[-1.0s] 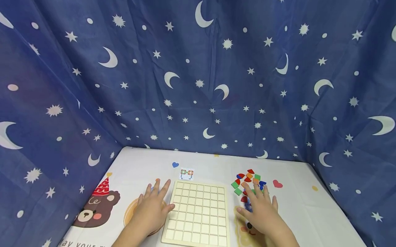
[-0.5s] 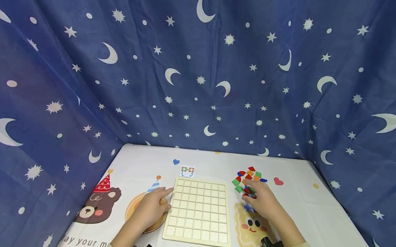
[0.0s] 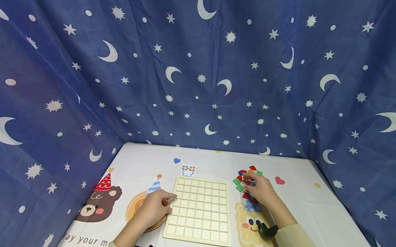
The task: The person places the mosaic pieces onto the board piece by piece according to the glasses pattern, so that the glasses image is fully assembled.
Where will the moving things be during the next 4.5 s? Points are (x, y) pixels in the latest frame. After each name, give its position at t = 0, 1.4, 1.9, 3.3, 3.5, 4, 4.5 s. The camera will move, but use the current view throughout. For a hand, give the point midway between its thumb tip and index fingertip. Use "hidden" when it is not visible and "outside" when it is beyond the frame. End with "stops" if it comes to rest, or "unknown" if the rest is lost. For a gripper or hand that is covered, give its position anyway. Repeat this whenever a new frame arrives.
red quarter-circle mosaic piece: (239, 178) (241, 178) (241, 178) (226, 185) (222, 187) (222, 192) (222, 192)
right hand: (242, 181) (239, 180) (239, 179) (224, 185) (221, 189) (219, 193) (220, 193)

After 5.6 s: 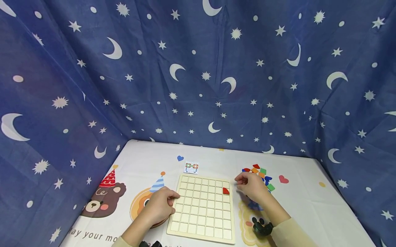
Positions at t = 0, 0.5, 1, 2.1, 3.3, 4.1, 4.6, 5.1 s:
orange square mosaic piece: (251, 181) (251, 181) (251, 180) (230, 183) (218, 190) stops
right hand: (236, 185) (249, 182) (251, 181) (231, 181) (219, 189) (242, 177) (247, 171) (247, 172)

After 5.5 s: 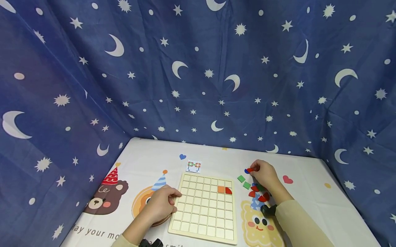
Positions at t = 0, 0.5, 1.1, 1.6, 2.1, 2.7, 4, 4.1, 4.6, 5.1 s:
red quarter-circle mosaic piece: (251, 169) (247, 171) (227, 181) (217, 188) stops
right hand: (250, 171) (248, 170) (228, 179) (217, 186) (214, 188) (215, 187) (262, 185) (264, 185) (266, 187) (262, 187)

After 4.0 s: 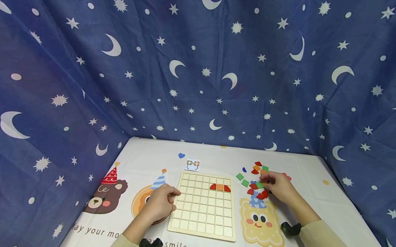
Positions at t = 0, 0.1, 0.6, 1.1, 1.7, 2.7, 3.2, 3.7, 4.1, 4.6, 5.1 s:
orange square mosaic piece: hidden hidden (267, 184) (264, 185) (239, 186) (212, 192) stops
right hand: (261, 183) (262, 183) (264, 185) (260, 185) (238, 184) (214, 190) (212, 192) (212, 194) (214, 192) (229, 189) (248, 189)

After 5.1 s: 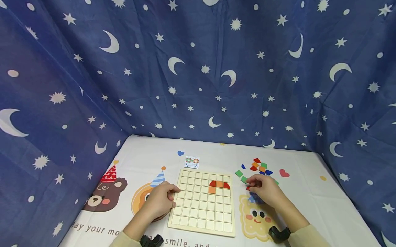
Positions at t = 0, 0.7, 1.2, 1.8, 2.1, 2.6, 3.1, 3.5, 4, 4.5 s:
red quarter-circle mosaic piece: (252, 184) (253, 184) (253, 184) (254, 183) (251, 184) (235, 188) (217, 195) (213, 196) stops
right hand: (247, 186) (251, 185) (252, 185) (253, 185) (252, 184) (236, 188) (217, 194) (214, 194) (212, 196) (212, 198)

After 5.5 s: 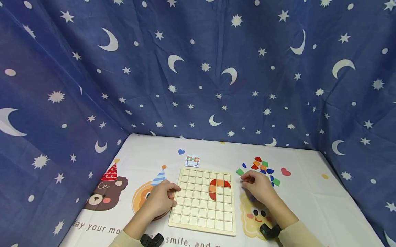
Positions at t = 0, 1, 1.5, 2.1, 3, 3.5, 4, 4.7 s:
orange square mosaic piece: (264, 167) (263, 168) (263, 169) (264, 174) (253, 177) (234, 187) (221, 196) (219, 197)
right hand: (241, 182) (264, 167) (262, 168) (264, 175) (253, 177) (235, 185) (222, 194) (219, 197)

